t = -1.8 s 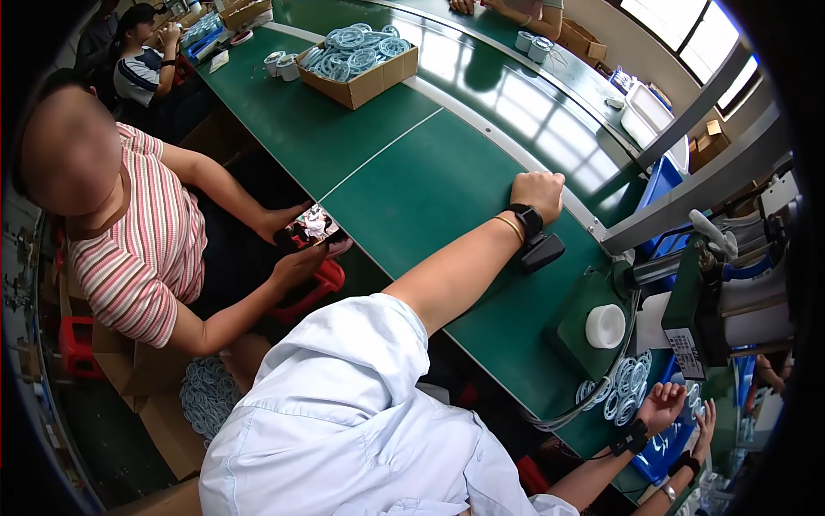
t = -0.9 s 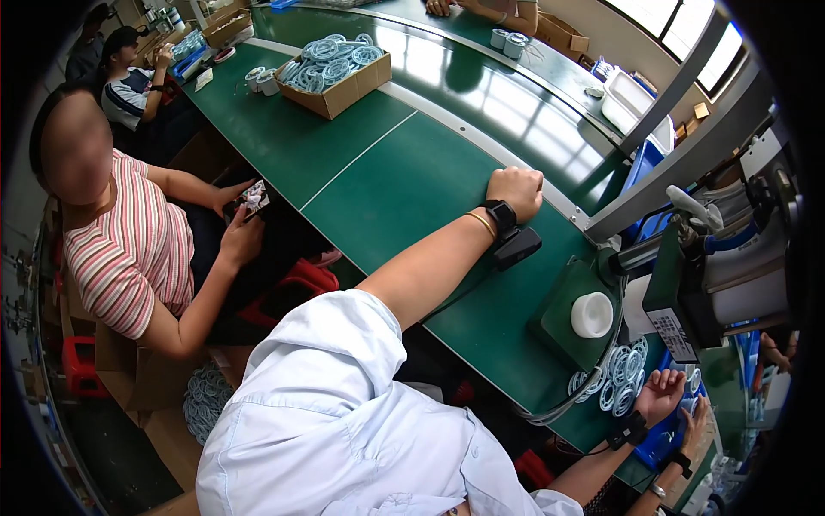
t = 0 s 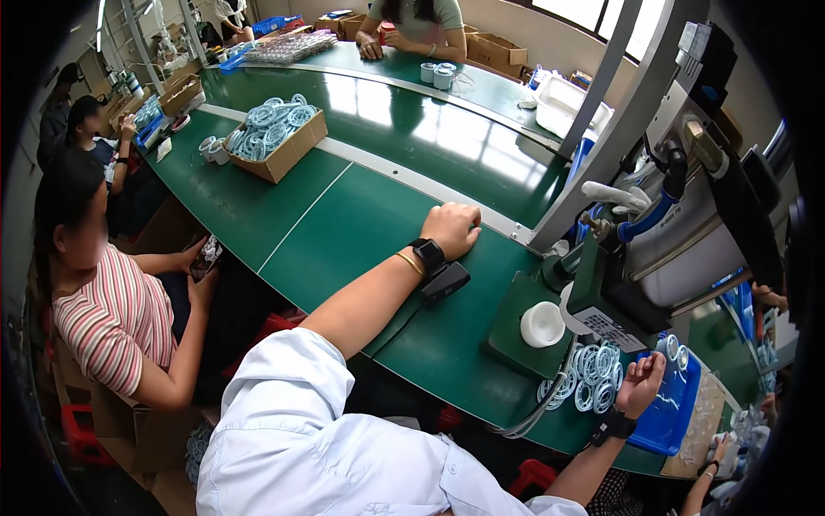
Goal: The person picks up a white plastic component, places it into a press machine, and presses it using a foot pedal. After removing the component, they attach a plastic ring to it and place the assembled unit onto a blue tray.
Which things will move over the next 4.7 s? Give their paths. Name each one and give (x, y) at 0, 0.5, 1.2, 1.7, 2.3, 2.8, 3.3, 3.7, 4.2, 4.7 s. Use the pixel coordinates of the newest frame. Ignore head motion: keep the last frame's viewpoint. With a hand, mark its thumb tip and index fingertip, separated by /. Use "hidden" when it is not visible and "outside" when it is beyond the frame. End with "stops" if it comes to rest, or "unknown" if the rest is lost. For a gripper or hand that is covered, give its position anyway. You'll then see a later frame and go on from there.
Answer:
left hand: (475, 230)/(472, 225) (479, 232)/(474, 226) (472, 234)/(465, 228) (443, 221)/(445, 214) (456, 223)/(454, 217) (474, 236)/(463, 233) (481, 240)/(471, 236) (475, 240)/(465, 236) (471, 236)/(463, 232) (469, 235)/(461, 230)

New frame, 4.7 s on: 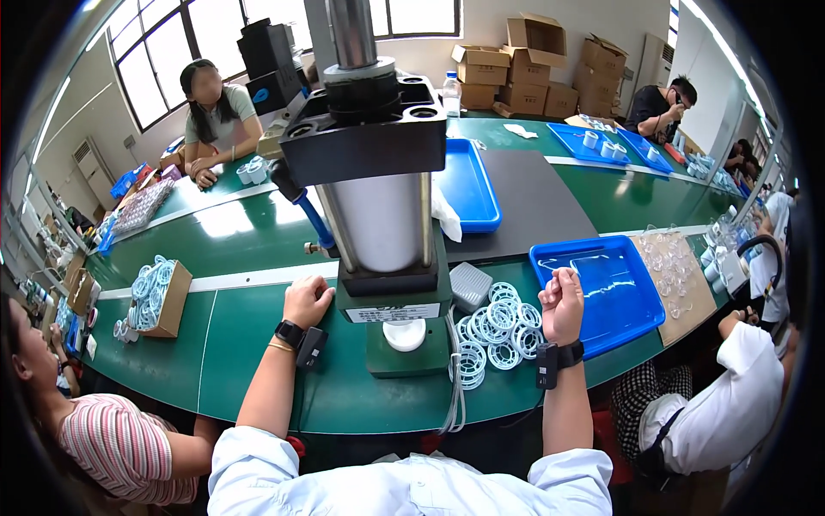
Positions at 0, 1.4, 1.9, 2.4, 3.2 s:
right hand: (564, 271)/(558, 276) (570, 269)/(562, 272) (571, 269)/(563, 272) (562, 270)/(555, 275) (518, 285)/(521, 286)

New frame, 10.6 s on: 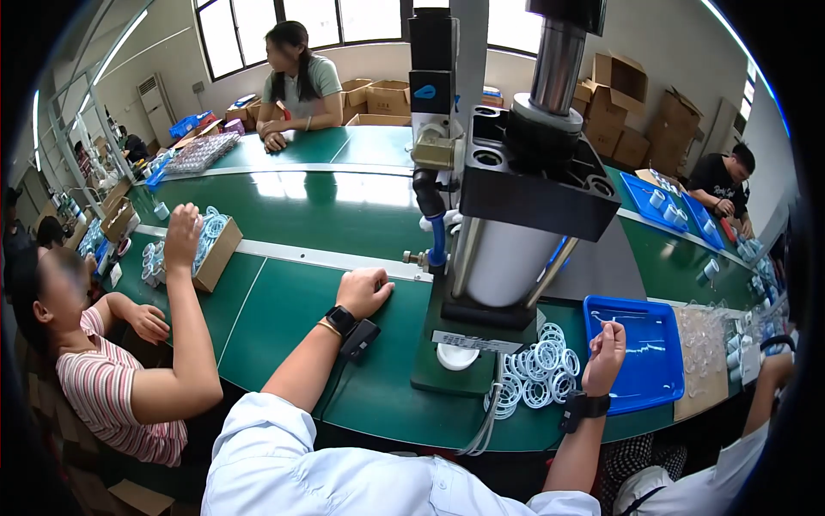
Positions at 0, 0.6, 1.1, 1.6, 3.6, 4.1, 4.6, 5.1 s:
left hand: (392, 289)/(383, 290) (380, 294)/(371, 293) (395, 283)/(386, 283) (382, 303)/(377, 297) (391, 286)/(384, 283) (404, 289)/(397, 285) stops
right hand: (611, 327)/(605, 328) (600, 330)/(594, 334) (608, 329)/(602, 331) (580, 335)/(576, 338) (595, 322)/(593, 327) (597, 327)/(597, 332) (598, 322)/(597, 328) (594, 328)/(593, 337)

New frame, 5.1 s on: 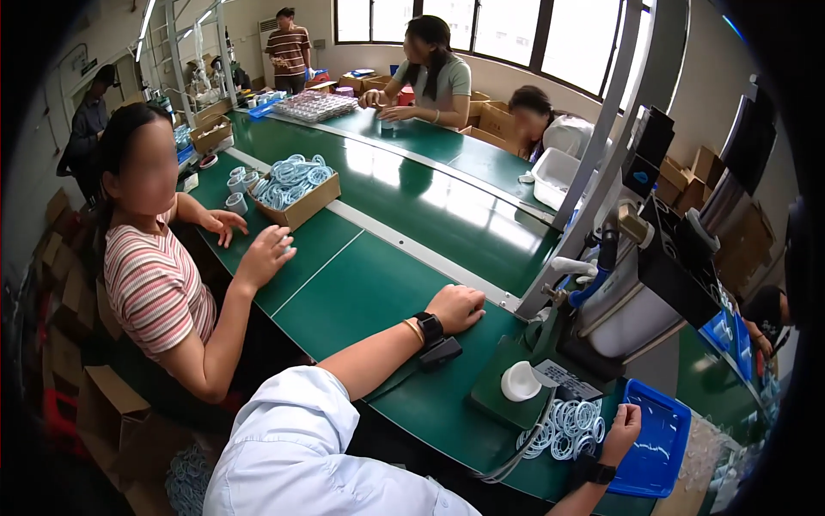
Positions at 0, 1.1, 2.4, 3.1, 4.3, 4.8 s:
pale cylindrical plastic housing with wires: hidden (409, 338) (511, 365) (523, 377) (532, 381) (674, 416)
light blue plastic ring: hidden hidden (595, 424) (592, 399) hidden hidden
left hand: (481, 312)/(476, 307) (396, 352)/(414, 317) (503, 389)/(516, 353) (517, 392)/(531, 362) (452, 321)/(455, 316) (443, 322)/(445, 318)
right hand: (624, 403)/(620, 411) (610, 423)/(612, 418) (605, 416)/(609, 410) (579, 391)/(570, 380) (520, 387)/(534, 368) (670, 409)/(687, 403)

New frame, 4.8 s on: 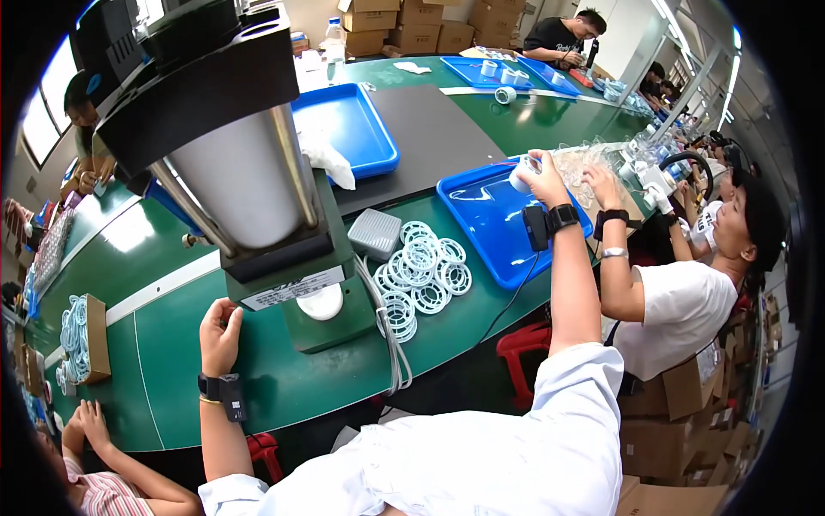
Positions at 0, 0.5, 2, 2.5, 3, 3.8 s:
pale cylindrical plastic housing with wires: (525, 174) (539, 182) stops
left hand: (238, 312)/(237, 307) (236, 312)/(238, 305) (276, 313)/(284, 300) (239, 295)/(234, 290) (270, 310)/(274, 309) (425, 326)/(429, 328)
right hand: (514, 172)/(527, 154) (536, 169)/(562, 151) (411, 212)/(408, 208) (406, 233)/(407, 236) (424, 220)/(422, 211) (379, 229)/(379, 221)

